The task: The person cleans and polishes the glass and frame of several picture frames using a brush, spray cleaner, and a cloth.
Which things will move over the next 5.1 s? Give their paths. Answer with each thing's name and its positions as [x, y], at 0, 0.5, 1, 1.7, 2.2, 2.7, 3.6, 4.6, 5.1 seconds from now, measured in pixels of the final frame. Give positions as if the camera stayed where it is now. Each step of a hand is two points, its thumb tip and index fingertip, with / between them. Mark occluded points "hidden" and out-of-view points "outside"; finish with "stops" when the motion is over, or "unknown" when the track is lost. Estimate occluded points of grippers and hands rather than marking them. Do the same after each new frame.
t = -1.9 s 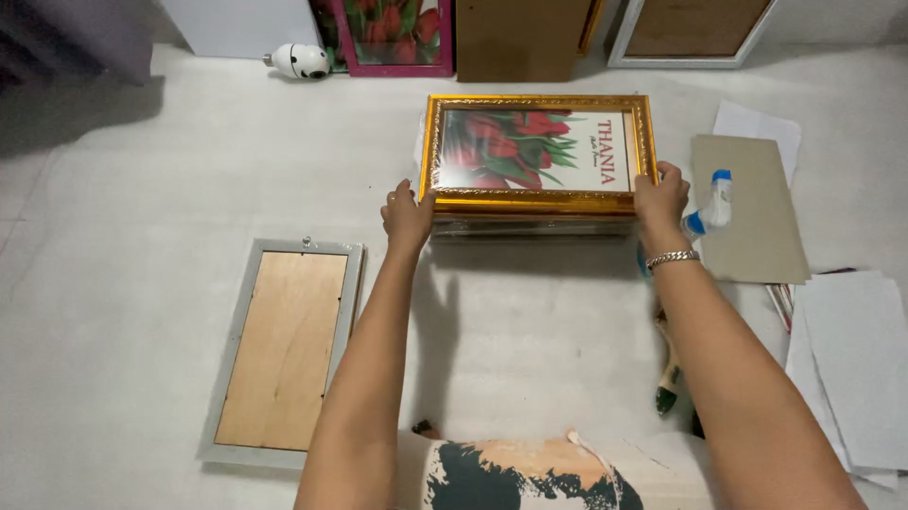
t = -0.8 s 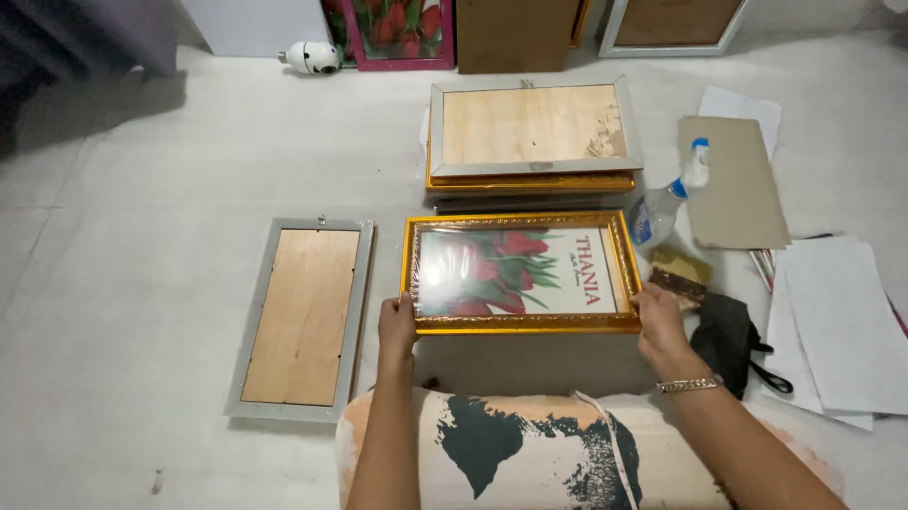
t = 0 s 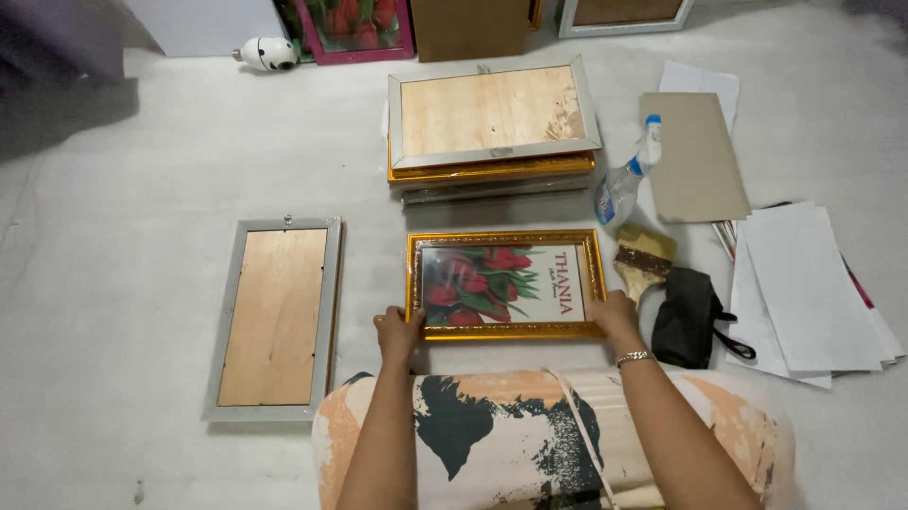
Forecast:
wide wooden paintbrush: [640, 268] [641, 262] [637, 276] [587, 236] [595, 239] [583, 225] [513, 282] [417, 254] [390, 223]
left hand: [421, 309]/[402, 313] [419, 314]/[401, 316] [411, 298]/[376, 291] [407, 285]/[367, 280] [407, 284]/[366, 280] [406, 285]/[364, 282] [407, 283]/[365, 278] [392, 275]/[362, 275] [393, 277]/[363, 277]
right hand: [598, 299]/[602, 303] [629, 296]/[670, 275] [634, 271]/[642, 266] [589, 233]/[606, 227] [597, 240]/[597, 231] [588, 218]/[589, 212] [527, 309]/[515, 303] [425, 252]/[425, 247] [406, 244]/[393, 232]

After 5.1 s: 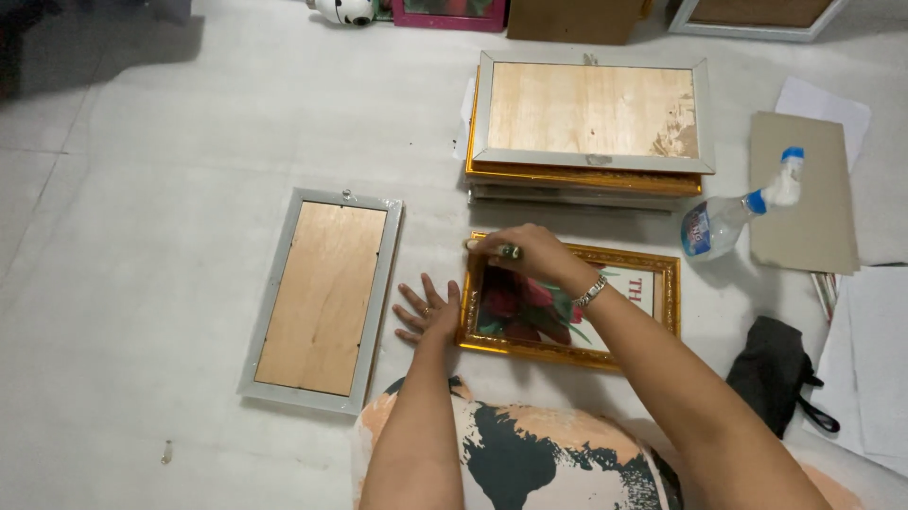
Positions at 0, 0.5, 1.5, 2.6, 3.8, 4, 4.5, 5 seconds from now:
wide wooden paintbrush: [495, 252] [657, 279] [693, 287] [512, 313] [584, 331] [711, 340] [680, 291] [615, 325]
right hand: [489, 262]/[475, 245] [661, 290]/[649, 276] [677, 274]/[682, 263] [512, 308]/[509, 294] [583, 327]/[576, 314] [704, 333]/[701, 318] [678, 286]/[678, 270] [610, 327]/[601, 314]

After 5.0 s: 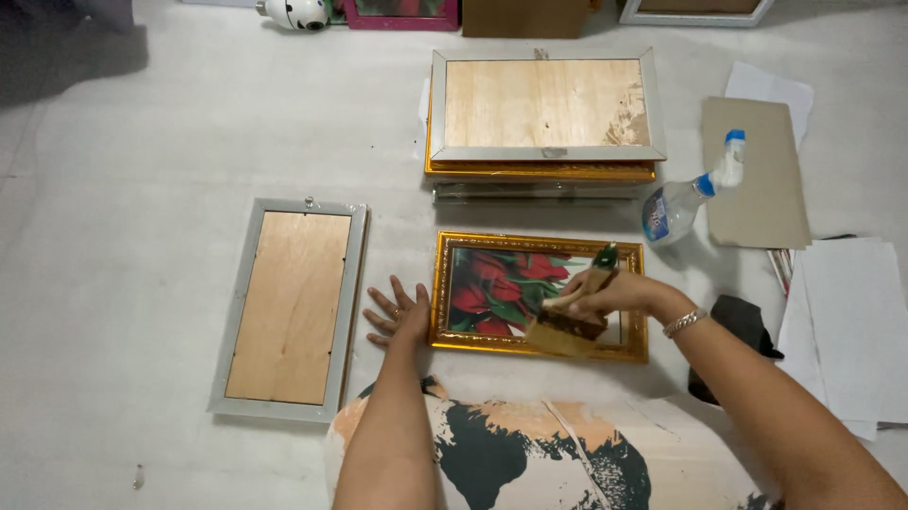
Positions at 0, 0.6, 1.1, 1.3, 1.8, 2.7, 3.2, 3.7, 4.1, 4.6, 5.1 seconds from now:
wide wooden paintbrush: [576, 310] [520, 308] [488, 310] [487, 269] [460, 302] [595, 256] [581, 272] [451, 283] [596, 306] [575, 318] [460, 318]
right hand: [571, 313]/[563, 301] [515, 311]/[506, 300] [480, 311]/[469, 301] [480, 265]/[475, 255] [449, 306]/[443, 299] [593, 244]/[594, 240] [588, 276]/[590, 256] [437, 277]/[443, 270] [589, 295]/[591, 290] [567, 331]/[559, 315] [452, 310]/[450, 305]

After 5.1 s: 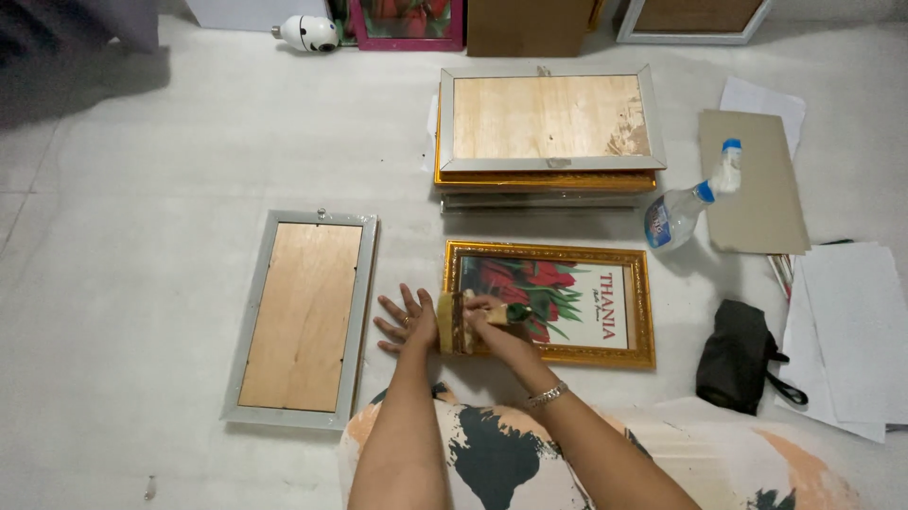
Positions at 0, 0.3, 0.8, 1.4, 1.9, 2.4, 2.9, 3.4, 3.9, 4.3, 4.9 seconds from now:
wide wooden paintbrush: [475, 320] [569, 339] [630, 352] [478, 323] [683, 293] [454, 271] [628, 266] [580, 252] [457, 244] [471, 286] [523, 258]
right hand: [467, 313]/[465, 308] [563, 340]/[560, 331] [611, 345]/[614, 337] [469, 320]/[468, 314] [669, 294]/[677, 286] [444, 273]/[445, 263] [622, 260]/[619, 253] [572, 250]/[583, 235] [447, 239]/[446, 225] [466, 294]/[458, 286] [521, 254]/[515, 244]

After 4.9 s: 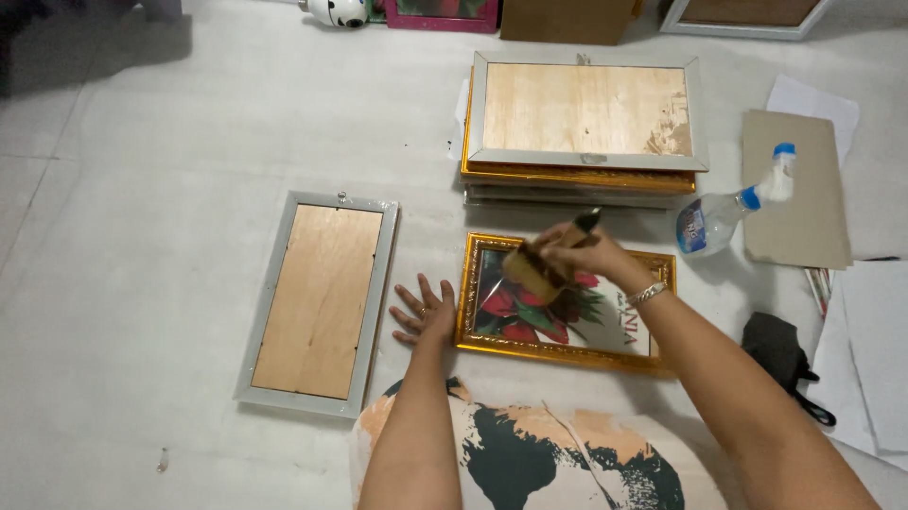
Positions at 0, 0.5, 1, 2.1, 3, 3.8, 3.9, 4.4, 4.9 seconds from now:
wide wooden paintbrush: [548, 261] [590, 306] [622, 327] [728, 276] [755, 315] [741, 324] stops
clear spray bottle with blue and white nozzle: [728, 211] [728, 211] [728, 211] [728, 211] [728, 211] [745, 230] [758, 254] [733, 364] [639, 354]
right hand: [544, 255]/[538, 243] [577, 305]/[565, 298] [612, 331]/[596, 321] [702, 269]/[701, 258] [727, 339]/[709, 321] [748, 209]/[777, 206] [784, 211]/[791, 210] [669, 327]/[691, 306] [581, 323]/[583, 314]

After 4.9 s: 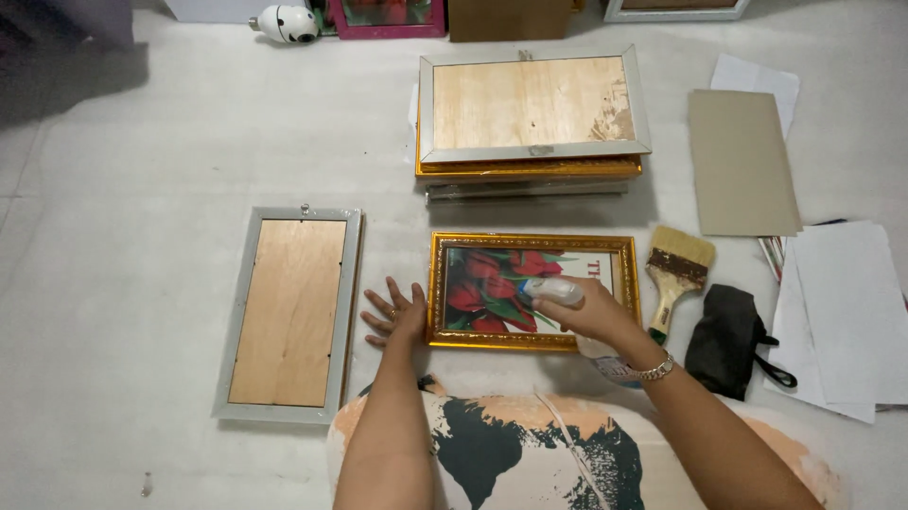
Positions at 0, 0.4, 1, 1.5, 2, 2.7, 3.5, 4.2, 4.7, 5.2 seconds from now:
clear spray bottle with blue and white nozzle: [592, 330] [671, 260] [680, 187] [671, 187] stops
black cloth with strap: [725, 341] [725, 341] [725, 341] [740, 358] [697, 365] [475, 386] [576, 370] [586, 331] [446, 312] [588, 290]
left hand: [420, 286]/[388, 279] [421, 285]/[389, 279] [421, 287]/[389, 280] [421, 290]/[387, 283] [420, 291]/[401, 286] [413, 322]/[412, 321] [441, 315]/[426, 307] [423, 304]/[422, 309] stops
right hand: [536, 306]/[540, 298] [660, 220]/[687, 201] [685, 201]/[725, 176] [718, 331]/[744, 299] [677, 303]/[685, 272] [466, 348]/[451, 316] [571, 348]/[554, 319] [587, 307]/[579, 271] [444, 295]/[433, 264] [601, 269]/[602, 237]

